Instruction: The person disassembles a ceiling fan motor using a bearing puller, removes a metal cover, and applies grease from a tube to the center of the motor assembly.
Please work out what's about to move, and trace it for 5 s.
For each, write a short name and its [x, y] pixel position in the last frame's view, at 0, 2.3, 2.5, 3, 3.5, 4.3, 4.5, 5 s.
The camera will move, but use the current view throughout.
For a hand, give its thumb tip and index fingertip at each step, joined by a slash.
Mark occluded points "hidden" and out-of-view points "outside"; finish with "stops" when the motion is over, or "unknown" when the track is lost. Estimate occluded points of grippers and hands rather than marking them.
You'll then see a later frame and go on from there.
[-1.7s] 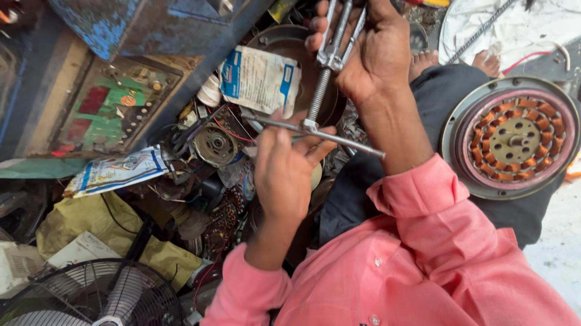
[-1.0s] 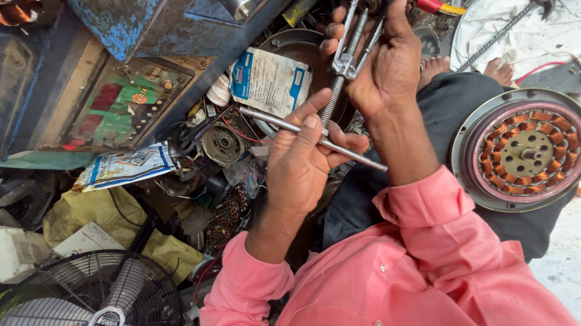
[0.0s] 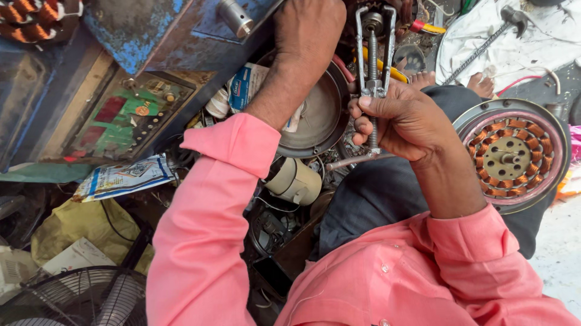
grey metal pipe: hidden hidden [382, 39] [405, 35] [369, 30] [326, 24] [322, 15] [318, 21]
left hand: [319, 9]/[321, 15] [342, 26]/outside [350, 80]/[329, 63] [362, 60]/[382, 23] [345, 69]/[368, 43] [319, 44]/[321, 5] [307, 33]/[315, 0] [326, 60]/[321, 37]
right hand: [365, 100]/[356, 93] [376, 84]/[361, 89] [374, 92]/[363, 91] [372, 89]/[368, 95] [376, 86]/[366, 94] stops

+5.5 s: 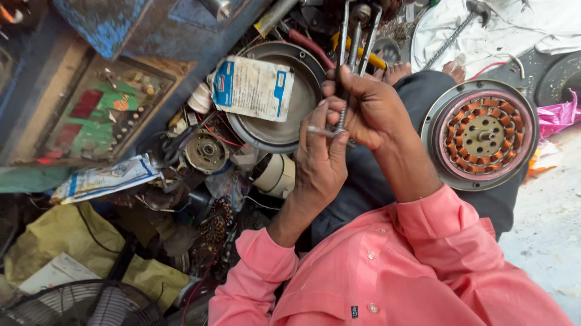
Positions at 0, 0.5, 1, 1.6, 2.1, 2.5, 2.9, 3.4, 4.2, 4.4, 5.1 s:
steel bearing puller with T-handle: [348, 80] [348, 76] [347, 70] [345, 72] [345, 68] [340, 70] [340, 70] [344, 63] [344, 70] [344, 72] [331, 62]
old brown stator with shaft: [372, 7] [372, 11] outside outside outside outside outside outside outside outside outside
left hand: [343, 127]/[325, 101] [347, 128]/[338, 94] [347, 156]/[310, 122] [330, 149]/[303, 122] [331, 158]/[320, 139] [342, 125]/[337, 93] [305, 134]/[299, 124] [352, 136]/[357, 109] [324, 151]/[332, 146] [323, 131]/[343, 121] [328, 125]/[298, 92]
right hand: [351, 59]/[333, 69] [358, 24]/[340, 34] [357, 20]/[339, 32] [358, 21]/[347, 27] [358, 22]/[342, 30] [357, 22]/[342, 29] [358, 23]/[344, 27] [364, 21]/[345, 27] [343, 31]/[350, 23] [344, 34]/[348, 26] [340, 23]/[340, 20]

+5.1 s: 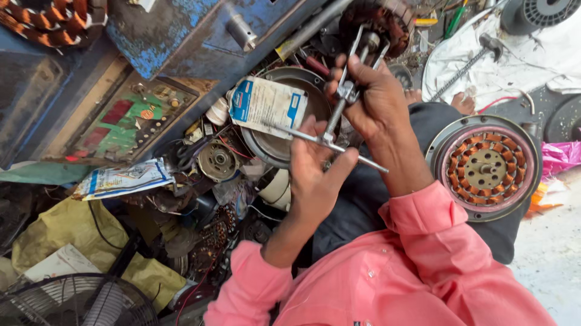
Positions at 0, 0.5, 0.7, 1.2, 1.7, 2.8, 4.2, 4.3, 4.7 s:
steel bearing puller with T-handle: [346, 91] [350, 89] [351, 89] [352, 88] [347, 94] [342, 85] [333, 101] stops
old brown stator with shaft: [379, 24] [382, 24] [383, 22] [382, 19] [393, 15] [371, 14] [366, 21] [363, 24] [365, 32]
left hand: [339, 149]/[313, 116] [318, 151]/[322, 137] [325, 147]/[315, 118] [339, 139]/[317, 102] [315, 161]/[287, 127] [347, 142]/[320, 110] [321, 158]/[293, 138] [308, 172]/[292, 152] [336, 152]/[302, 114]
right hand: [358, 57]/[357, 53] [353, 54]/[356, 50] [353, 54]/[358, 49] [351, 52]/[358, 48] [351, 58]/[368, 50] [343, 48]/[352, 44] [333, 62]/[340, 53] [335, 59]/[344, 51] [338, 57]/[329, 63]

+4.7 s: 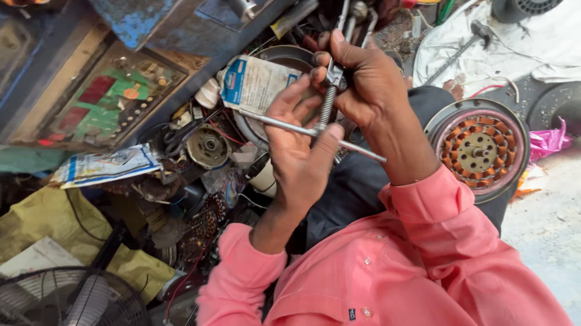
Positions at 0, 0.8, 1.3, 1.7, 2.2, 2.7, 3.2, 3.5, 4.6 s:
steel bearing puller with T-handle: [334, 77] [340, 73] [348, 73] [338, 73] [336, 62] [342, 73] [340, 65] [346, 63] [338, 58]
left hand: [337, 129]/[302, 89] [341, 124]/[318, 122] [362, 127]/[361, 123] [315, 138]/[294, 113] [303, 98]/[295, 110] [355, 128]/[354, 122] [311, 128]/[308, 115] [357, 109]/[351, 103] [346, 87]/[298, 24]
right hand: [337, 34]/[327, 41] outside/[342, 13] [356, 6]/[355, 24] [361, 9]/[355, 24] [355, 1]/[350, 18] [340, 13]/[344, 21] outside/[353, 13] outside/[358, 15] outside/[346, 7]

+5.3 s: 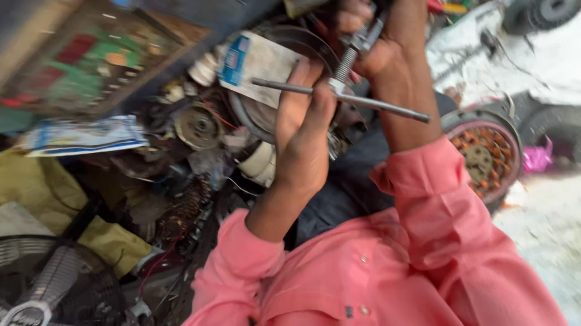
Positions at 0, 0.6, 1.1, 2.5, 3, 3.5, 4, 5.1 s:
steel bearing puller with T-handle: [357, 43] [356, 48] [355, 45] [357, 49] [355, 55] [342, 74] [286, 74] [259, 65]
left hand: [325, 97]/[321, 73] [353, 111]/[369, 76] [355, 79]/[317, 35] [312, 132]/[317, 113] [340, 116]/[366, 81] [319, 124]/[324, 110] [258, 116]/[250, 103] [239, 99]/[213, 79]
right hand: outside outside/[361, 11] outside outside/[380, 4] outside/[369, 13] outside/[344, 9] [346, 8]/[325, 18] [550, 134]/[555, 122]

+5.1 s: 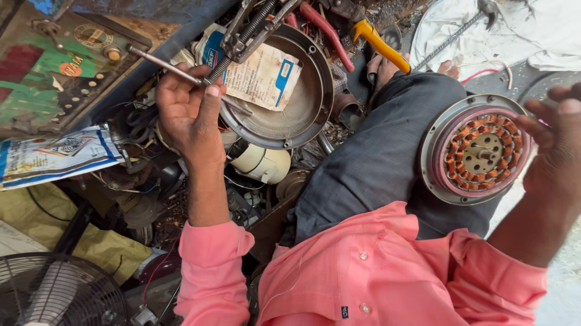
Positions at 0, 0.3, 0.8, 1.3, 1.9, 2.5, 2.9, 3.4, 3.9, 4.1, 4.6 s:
steel bearing puller with T-handle: [234, 49] [249, 21] stops
fan motor with copper coils in round housing: [481, 151] [481, 151] [490, 133] [479, 131] [467, 134] [488, 109] [573, 112] [567, 139] [547, 135] [560, 134] [495, 159]
left hand: [215, 90]/[183, 69] [205, 104]/[146, 94] [376, 84]/[376, 80] [367, 51]/[363, 52] [354, 56]/[354, 55] [382, 56]/[381, 54] [451, 61]/[460, 52] [503, 155]/[521, 146] [496, 137]/[511, 130] [503, 145]/[527, 135] [293, 167]/[294, 161]
right hand: [565, 110]/[570, 96] [552, 126]/[552, 120] [511, 118]/[498, 119] [487, 115]/[482, 115] [481, 116]/[478, 115] [494, 103]/[491, 97] [535, 131]/[558, 110] [467, 180]/[533, 123] [464, 176]/[531, 115] [469, 176]/[536, 118] [414, 164]/[432, 128]

